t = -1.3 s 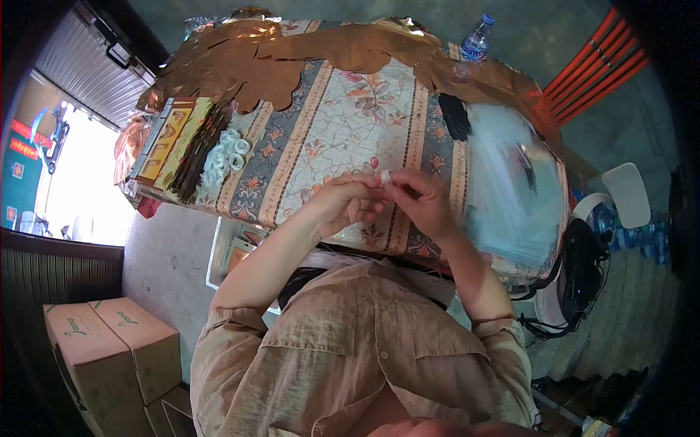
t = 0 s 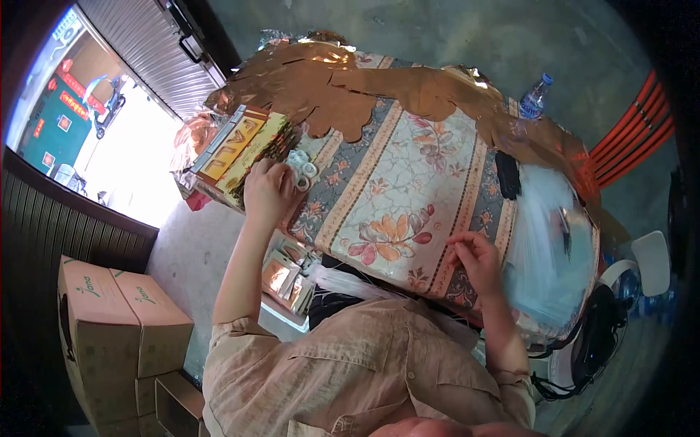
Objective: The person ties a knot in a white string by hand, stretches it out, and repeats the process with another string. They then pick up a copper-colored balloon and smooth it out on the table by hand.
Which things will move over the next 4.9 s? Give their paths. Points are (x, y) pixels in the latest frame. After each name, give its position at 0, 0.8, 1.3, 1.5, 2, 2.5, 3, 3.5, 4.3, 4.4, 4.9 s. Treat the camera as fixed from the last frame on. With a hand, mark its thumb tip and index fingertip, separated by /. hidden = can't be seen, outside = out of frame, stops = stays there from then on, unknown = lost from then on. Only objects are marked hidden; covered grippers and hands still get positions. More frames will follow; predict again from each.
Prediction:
copper foil letter A balloon: (323, 94) (318, 90) (299, 54) (385, 74) (468, 187) (428, 215) (417, 208) (413, 200) stops
copper foil letter L balloon: (421, 90) (421, 90) (421, 90) (421, 90) (421, 90) (421, 90) (421, 90) (425, 85) (436, 45) (440, 41) (423, 202)
left hand: (287, 174)/(285, 170) (306, 117)/(305, 117) (318, 70)/(316, 71) (382, 108)/(387, 98) (464, 290)/(482, 269) (388, 236)/(389, 207) (376, 186)/(381, 170) (396, 183)/(400, 167) (396, 182)/(401, 166) (395, 181)/(400, 164) (391, 176)/(395, 164)
right hand: (460, 244)/(453, 241) (457, 243)/(453, 241) (456, 241)/(451, 239) (460, 238)/(454, 234) (482, 231)/(501, 199) (492, 245)/(508, 206) (455, 257)/(457, 224) (390, 106)/(391, 100) (438, 36)/(435, 37) (445, 59)/(441, 57) (444, 269)/(430, 254)

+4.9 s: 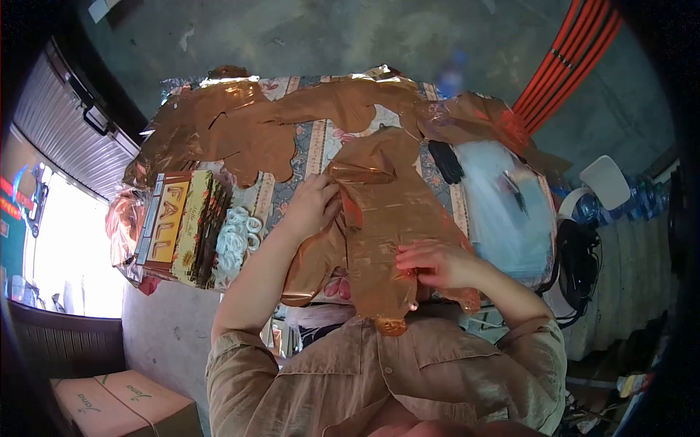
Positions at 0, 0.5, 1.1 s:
copper foil letter L balloon: (376, 219) (371, 231) (370, 234)
left hand: (337, 204)/(337, 191) (332, 212)/(331, 192) (329, 227)/(326, 203)
right hand: (420, 274)/(403, 267) (375, 239)/(371, 206) (363, 224)/(362, 189)

